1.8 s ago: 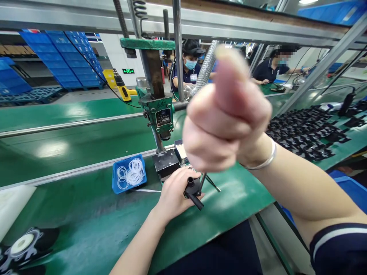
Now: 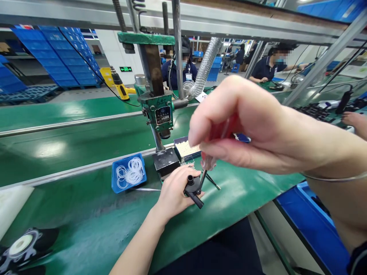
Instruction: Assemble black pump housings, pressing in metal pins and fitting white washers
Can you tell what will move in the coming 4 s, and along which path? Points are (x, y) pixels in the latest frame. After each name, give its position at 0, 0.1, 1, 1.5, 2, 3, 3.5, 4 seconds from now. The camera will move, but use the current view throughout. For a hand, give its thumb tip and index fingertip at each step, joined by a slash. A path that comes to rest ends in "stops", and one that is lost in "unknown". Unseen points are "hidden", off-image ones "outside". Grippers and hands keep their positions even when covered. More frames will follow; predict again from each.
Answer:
red-handled screwdriver: (209, 157) (210, 151) (219, 149) hidden hidden hidden (224, 146) hidden

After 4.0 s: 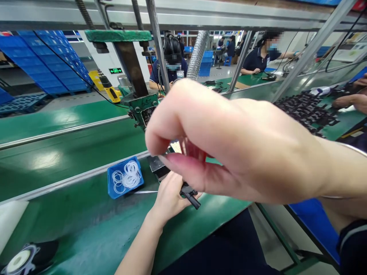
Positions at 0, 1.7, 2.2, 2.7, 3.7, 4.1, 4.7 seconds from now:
black pump housing: (189, 193) (189, 187) (191, 192) (188, 186) (185, 178) (185, 180) (188, 183)
red-handled screwdriver: hidden (207, 137) (200, 147) (220, 176) (235, 199) (234, 199) (233, 194)
left hand: (197, 191)/(193, 175) (197, 190)/(192, 172) (199, 192)/(195, 174) (197, 190)/(192, 172) (171, 167)/(184, 165) (173, 167)/(188, 167) (178, 169)/(195, 173)

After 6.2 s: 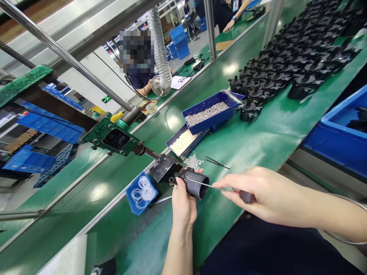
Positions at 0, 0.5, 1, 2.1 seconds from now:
black pump housing: (192, 183) (193, 182) (193, 183) (187, 191)
red-handled screwdriver: (225, 190) (226, 191) (226, 194) (212, 194)
left hand: (178, 177)/(189, 170) (179, 177)/(189, 169) (183, 178)/(185, 168) (201, 191)/(183, 175)
right hand: (229, 195)/(216, 192) (229, 195)/(216, 193) (231, 199)/(217, 196) (216, 195)/(215, 200)

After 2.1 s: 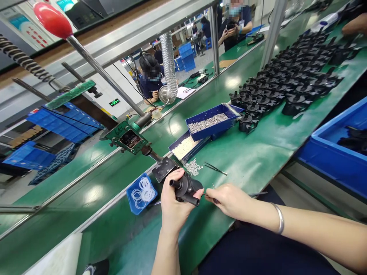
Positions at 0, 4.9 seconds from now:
black pump housing: (187, 189) (196, 193)
red-handled screwdriver: (210, 196) (100, 206)
left hand: (200, 190)/(184, 175) (207, 196)/(195, 178)

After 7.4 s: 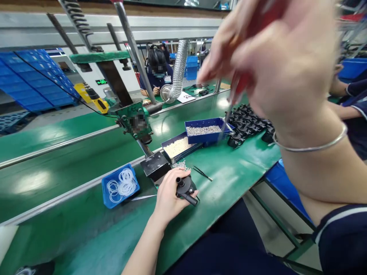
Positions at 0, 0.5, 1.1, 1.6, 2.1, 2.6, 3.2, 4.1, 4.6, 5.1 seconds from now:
black pump housing: (186, 188) (179, 179) (183, 183) (185, 185) (183, 188) (186, 189) (189, 188) stops
red-handled screwdriver: (241, 80) (207, 198) (226, 187) (225, 189) (226, 190) (223, 191) (225, 191) (226, 193) (226, 195) (227, 196)
left hand: (194, 192)/(189, 175) (183, 178)/(173, 164) (169, 169)/(185, 168) (174, 169)/(188, 171) (170, 171)/(189, 175) (174, 172)/(192, 176) (181, 171)/(192, 176) (182, 174)/(188, 176) (182, 175)/(186, 174) (183, 175)/(185, 174)
right hand: (227, 49)/(229, 65) (208, 201)/(207, 204) (229, 193)/(220, 181) (229, 193)/(219, 184) stops

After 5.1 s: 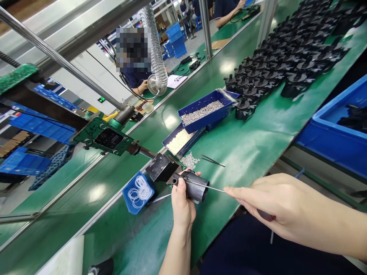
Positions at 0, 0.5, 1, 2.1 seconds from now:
black pump housing: (192, 186) (187, 184) (168, 180) (188, 174)
red-handled screwdriver: (234, 195) (225, 194) (206, 190) hidden
left hand: (181, 178)/(188, 171) (191, 179)/(180, 168) (178, 178)/(161, 167) (197, 174)/(186, 161)
right hand: (254, 199)/(231, 195) (251, 200)/(223, 192) (222, 196)/(206, 188) (206, 180)/(205, 181)

